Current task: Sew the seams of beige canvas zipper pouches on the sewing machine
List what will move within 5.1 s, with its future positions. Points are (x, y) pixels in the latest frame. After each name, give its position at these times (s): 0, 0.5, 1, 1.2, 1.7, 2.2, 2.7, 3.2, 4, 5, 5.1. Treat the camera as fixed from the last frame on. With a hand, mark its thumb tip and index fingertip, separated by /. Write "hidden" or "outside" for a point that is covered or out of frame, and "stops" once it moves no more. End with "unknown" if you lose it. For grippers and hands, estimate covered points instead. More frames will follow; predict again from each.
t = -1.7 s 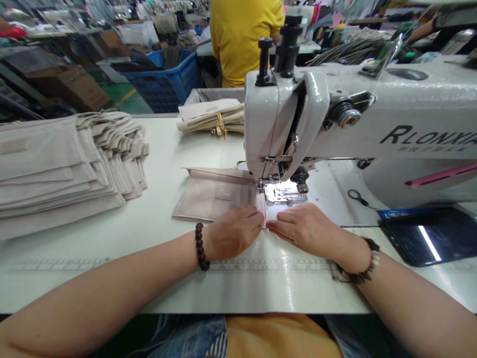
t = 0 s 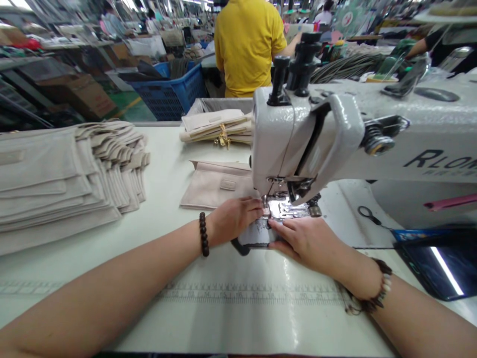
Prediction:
beige canvas zipper pouch: (223, 188) (222, 184) (224, 243) (224, 274) (230, 265) (243, 274) (247, 274) (244, 278) stops
left hand: (258, 219)/(265, 214) (258, 208)/(262, 207) unknown
right hand: (270, 243)/(270, 223) (270, 243)/(270, 224) (272, 243)/(272, 225) (273, 240)/(273, 226) (281, 247)/(281, 237) outside/(280, 344) outside/(285, 340) outside outside outside outside

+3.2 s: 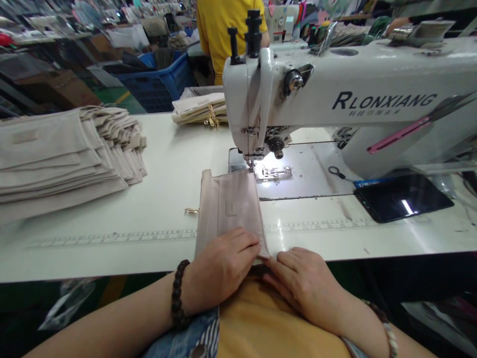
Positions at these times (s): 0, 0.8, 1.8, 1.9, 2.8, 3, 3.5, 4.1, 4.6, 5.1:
beige canvas zipper pouch: (230, 216) (230, 217) (230, 216) (230, 216) (223, 215) (224, 213) (225, 195) (225, 173) (223, 159) (223, 151)
left hand: (258, 255)/(264, 252) (257, 265)/(257, 263) (262, 256)/(259, 254) (264, 259)/(259, 254) (251, 262)/(250, 263) (249, 264)/(247, 266) (249, 233)/(250, 237) (246, 202)/(245, 206) (244, 185)/(246, 187) (244, 178)/(246, 177)
right hand: (266, 272)/(271, 276) (270, 273)/(266, 270) (274, 265)/(269, 263) (273, 266)/(269, 264) (272, 267)/(264, 270) (269, 266)/(269, 278) (259, 232)/(264, 243) (254, 200)/(259, 210) (254, 187)/(254, 189) (255, 187)/(253, 187)

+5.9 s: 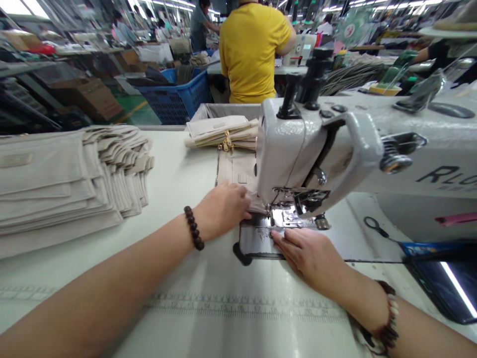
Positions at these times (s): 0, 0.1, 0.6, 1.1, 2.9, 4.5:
beige canvas zipper pouch: (239, 181) (232, 191) (226, 261) (223, 259) (229, 209) (226, 204)
metal swing-away seam guide: (293, 219) (293, 219) (293, 219) (293, 219) (307, 242) hidden
left hand: (249, 214)/(244, 211) (245, 243)/(242, 222) (271, 290)/(277, 266) (273, 285)/(281, 271) (258, 239)/(268, 231) (263, 231)/(267, 229)
right hand: (278, 242)/(276, 240) (281, 248)/(278, 244) (290, 285)/(279, 267) (303, 291)/(281, 270) (294, 239)/(304, 248) (277, 238)/(274, 224)

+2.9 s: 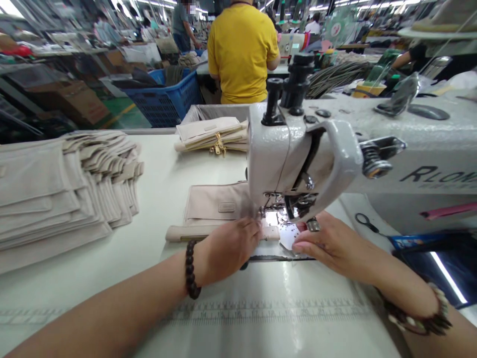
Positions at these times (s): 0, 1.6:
left hand: (254, 241)/(264, 233) (259, 233)/(263, 231)
right hand: (289, 240)/(300, 248) (273, 240)/(270, 225)

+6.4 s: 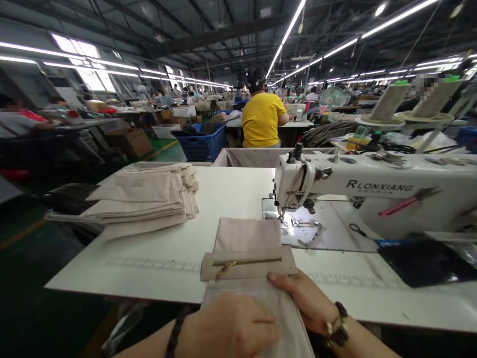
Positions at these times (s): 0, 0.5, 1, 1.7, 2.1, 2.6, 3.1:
beige canvas zipper pouch: (248, 271) (272, 281) (276, 275) (272, 272) (275, 274) (273, 271) (264, 265)
left hand: (274, 356)/(275, 329) (226, 287)/(244, 255) (248, 273)/(252, 259) (280, 233)/(280, 237) (287, 232)/(282, 241) (289, 233)/(289, 237) (283, 227)/(273, 235)
right hand: (272, 274)/(257, 272) (299, 311)/(272, 272) (312, 271)/(297, 272) (290, 249)/(306, 267) (293, 248)/(312, 268) (291, 242)/(310, 261) (287, 245)/(300, 259)

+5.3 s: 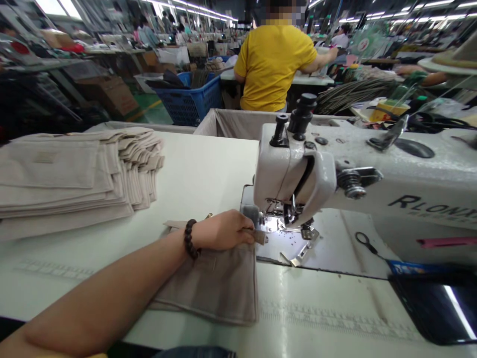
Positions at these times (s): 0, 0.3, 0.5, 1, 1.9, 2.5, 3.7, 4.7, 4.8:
beige canvas zipper pouch: (212, 273) (208, 272) (205, 282) (210, 284) (232, 241) (233, 238) (231, 237) (228, 227) (228, 226)

